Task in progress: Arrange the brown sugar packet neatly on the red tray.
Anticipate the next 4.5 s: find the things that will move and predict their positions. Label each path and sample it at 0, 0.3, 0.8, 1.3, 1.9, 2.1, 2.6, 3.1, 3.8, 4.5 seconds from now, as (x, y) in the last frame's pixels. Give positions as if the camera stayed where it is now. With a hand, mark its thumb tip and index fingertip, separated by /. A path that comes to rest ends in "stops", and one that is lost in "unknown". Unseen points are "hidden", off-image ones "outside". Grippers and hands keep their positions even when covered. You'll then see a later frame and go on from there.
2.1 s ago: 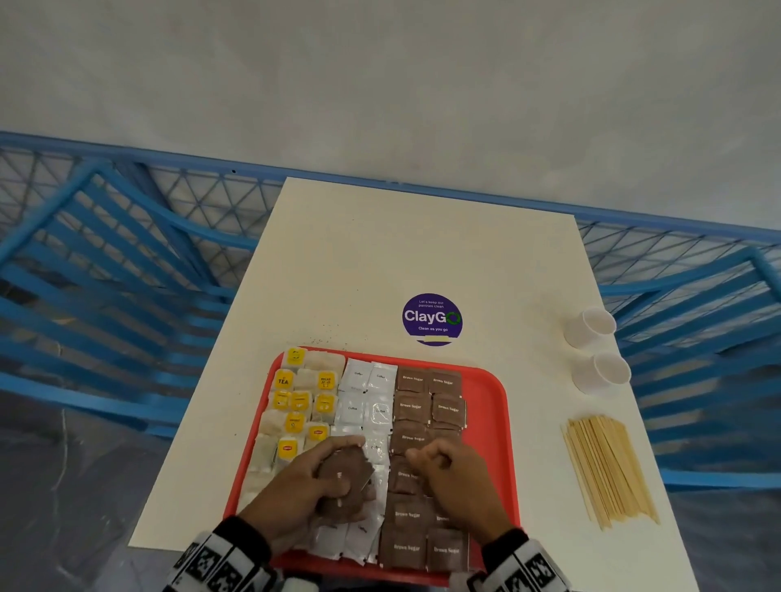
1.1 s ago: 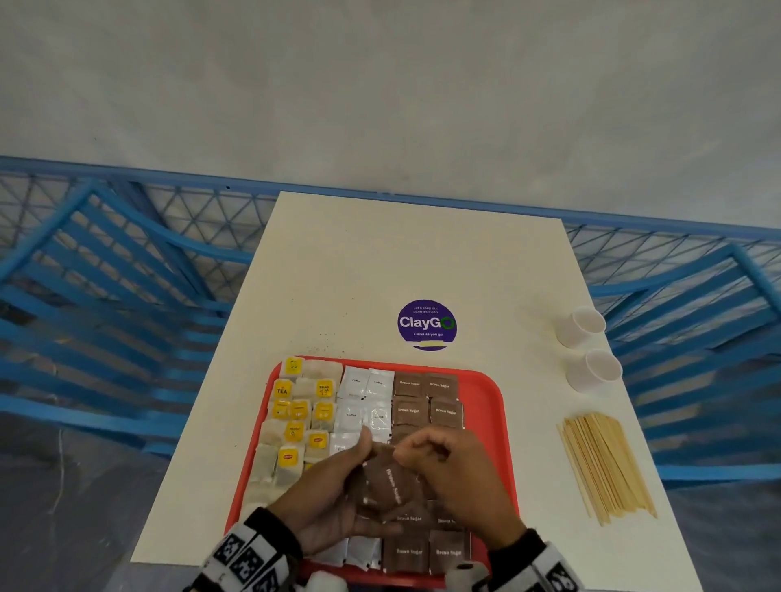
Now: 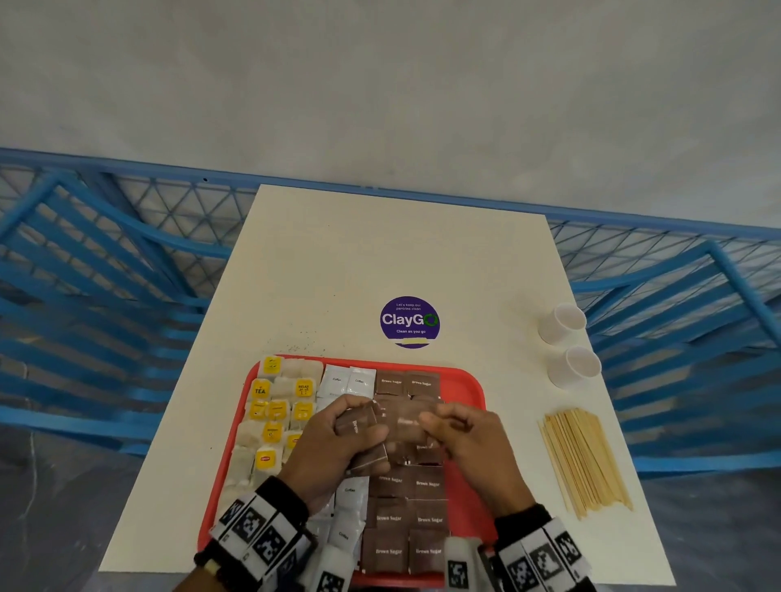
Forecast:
stack of brown sugar packets: (362, 439) (321, 464) (337, 473) (350, 464) (350, 477) (362, 437) (309, 477) (326, 474) (355, 453) (373, 443)
brown sugar packet: (412, 421) (431, 444) (423, 446) stops
brown sugar packet: hidden hidden hidden (386, 430) (379, 451) (381, 407) (396, 482) (386, 479) stops
brown sugar packet: hidden hidden hidden hidden hidden hidden hidden hidden (376, 444) (422, 435)
left hand: (385, 432)/(378, 411) (344, 453)/(339, 434) (340, 467)/(356, 441) (367, 444)/(365, 445) (367, 447)/(374, 443) (368, 412)/(373, 405) (318, 468)/(323, 451) (322, 474)/(344, 449) (382, 453)/(372, 436) (391, 424)/(387, 429)
right hand: (423, 415)/(418, 420) (450, 448)/(447, 457) (455, 438)/(446, 443) (393, 442)/(401, 469) (389, 435)/(402, 456) (395, 408)/(398, 416) (412, 484)/(417, 489) (400, 476)/(403, 491) (384, 462)/(393, 448) (437, 433)/(438, 452)

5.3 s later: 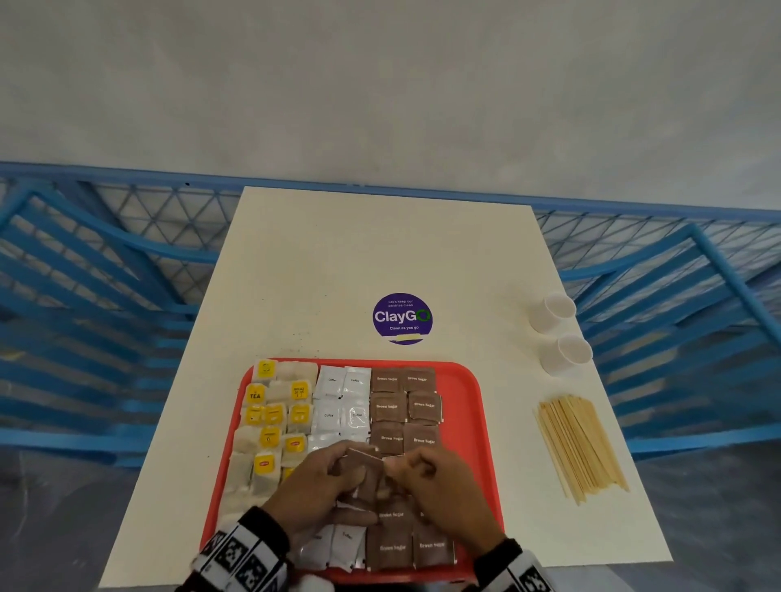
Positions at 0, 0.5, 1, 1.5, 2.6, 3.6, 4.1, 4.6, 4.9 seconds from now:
stack of brown sugar packets: (355, 480) (336, 461) (320, 486) (352, 499) (398, 481) hidden hidden hidden hidden
brown sugar packet: hidden (379, 466) (397, 519) hidden (394, 518) (394, 518) (394, 518) hidden hidden
brown sugar packet: hidden hidden hidden (376, 495) (423, 478) (432, 450) (429, 469) (448, 494) (440, 512)
left hand: (369, 473)/(379, 459) (364, 456)/(356, 452) (322, 480)/(331, 467) (363, 495)/(359, 487) (406, 458)/(406, 458) (410, 455)/(411, 467) (415, 454)/(409, 474) (413, 485)/(400, 489) (390, 528)/(402, 505)
right hand: (387, 464)/(399, 484) (388, 445)/(387, 460) (412, 514)/(413, 513) (391, 484)/(399, 497) (420, 461)/(416, 464) (446, 455)/(446, 462) (449, 449)/(441, 457) (462, 486)/(467, 495) (456, 509)/(461, 515)

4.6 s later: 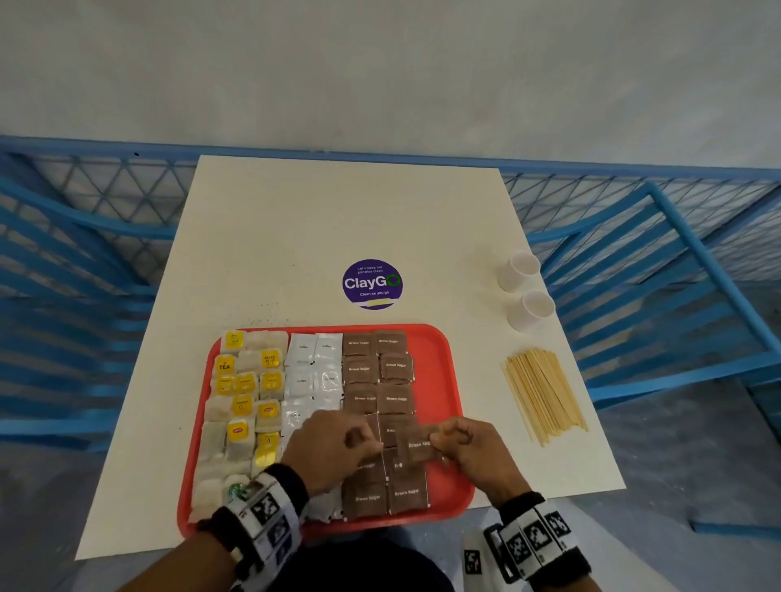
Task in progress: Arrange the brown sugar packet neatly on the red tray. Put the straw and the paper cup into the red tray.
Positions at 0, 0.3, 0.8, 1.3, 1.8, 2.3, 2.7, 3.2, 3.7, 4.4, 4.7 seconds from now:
bunch of wooden stirrer straws: (544, 394) (544, 394) (544, 394) (544, 394) (544, 394) (534, 391) (495, 388) (490, 384) (545, 394) (493, 387) (492, 382)
brown sugar packet: (419, 444) (413, 462) (403, 465) (403, 464) hidden hidden hidden hidden hidden hidden hidden
left hand: (383, 438)/(372, 443) (365, 481)/(377, 459) (358, 507)/(364, 482) (386, 501)/(385, 482) (462, 434)/(435, 441) (519, 382)/(497, 399) (502, 378)/(496, 395) (510, 374)/(500, 392) (478, 351)/(477, 361) (483, 397)/(484, 401) (493, 384)/(492, 390)
right hand: (431, 436)/(437, 444) (427, 458)/(432, 463) (421, 465)/(431, 474) (418, 468)/(428, 478) (547, 390)/(560, 395) (510, 390)/(556, 379) (495, 402)/(495, 394) (492, 395)/(497, 387) (530, 392)/(531, 397) (486, 399)/(495, 395) (485, 398)/(491, 390)

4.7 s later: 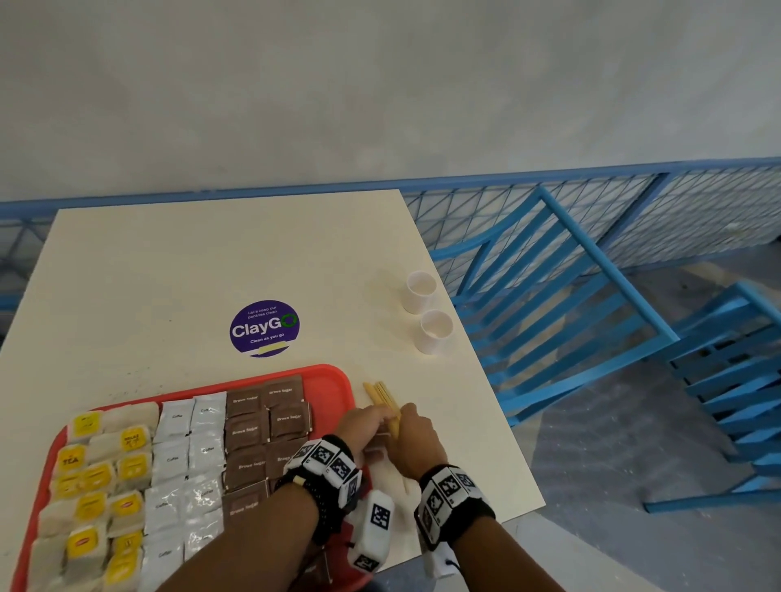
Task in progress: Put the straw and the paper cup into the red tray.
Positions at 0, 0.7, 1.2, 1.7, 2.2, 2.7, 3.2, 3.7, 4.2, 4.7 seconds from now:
bunch of wooden stirrer straws: (392, 419) (396, 413) (403, 416) (348, 423) (339, 534) (351, 450) (338, 444) (339, 463) stops
left hand: (393, 421)/(389, 429) (341, 331)/(342, 357) (307, 350)/(369, 393) (285, 348)/(353, 391) (313, 517)/(308, 506) (337, 446)/(322, 457) (334, 438)/(322, 445) (321, 457)/(320, 465) (314, 450)/(315, 458) (314, 449)/(316, 456)
right hand: (392, 436)/(399, 424) (369, 424)/(391, 415) (321, 425)/(341, 428) (301, 443)/(310, 425) (307, 555)/(301, 525) (330, 467)/(340, 472) (319, 465)/(336, 448) (338, 461)/(339, 446) (322, 451)/(322, 415) (329, 453)/(329, 427)

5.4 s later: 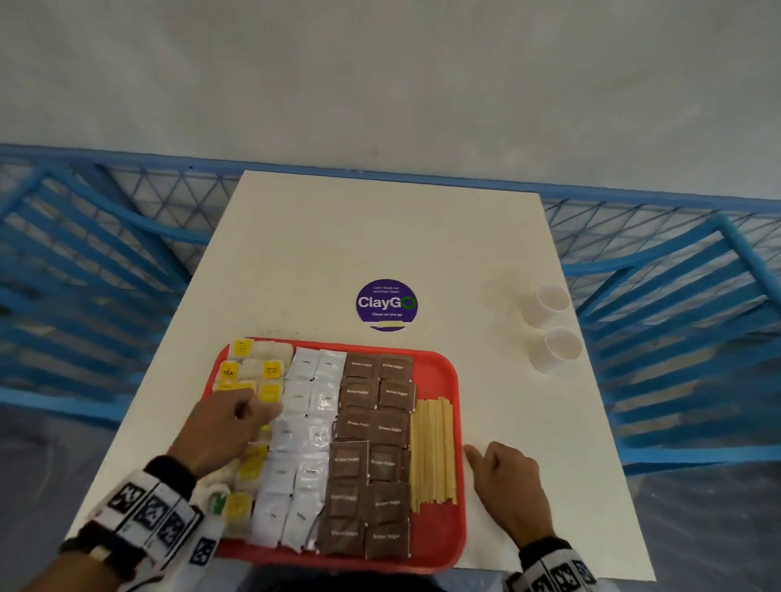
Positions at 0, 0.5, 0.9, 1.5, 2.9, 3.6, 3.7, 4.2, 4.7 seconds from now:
red tray: (327, 452) (324, 447) (306, 414) (297, 330) (302, 333) stops
white paper cup: (547, 306) (547, 306) (547, 306) (547, 306) (547, 306) (517, 294) (477, 288) (443, 293) (442, 296)
white paper cup: (555, 350) (555, 350) (555, 350) (555, 350) (555, 350) (566, 427) (557, 432) (517, 424) (453, 368)
left hand: (280, 404)/(252, 430) (161, 502)/(163, 521) (158, 481)/(151, 491) (179, 376)/(174, 387) (491, 319)/(474, 325) (528, 314)/(508, 286) (489, 304)/(469, 278) (451, 309)/(435, 282) (387, 296)/(378, 276)
right hand: (466, 444)/(493, 480) (450, 524)/(469, 537) (433, 490)/(443, 495) (417, 386)/(418, 390) (534, 356)/(576, 333) (533, 447)/(565, 403) (526, 455)/(554, 403) (487, 446)/(510, 401) (430, 379)/(455, 355)

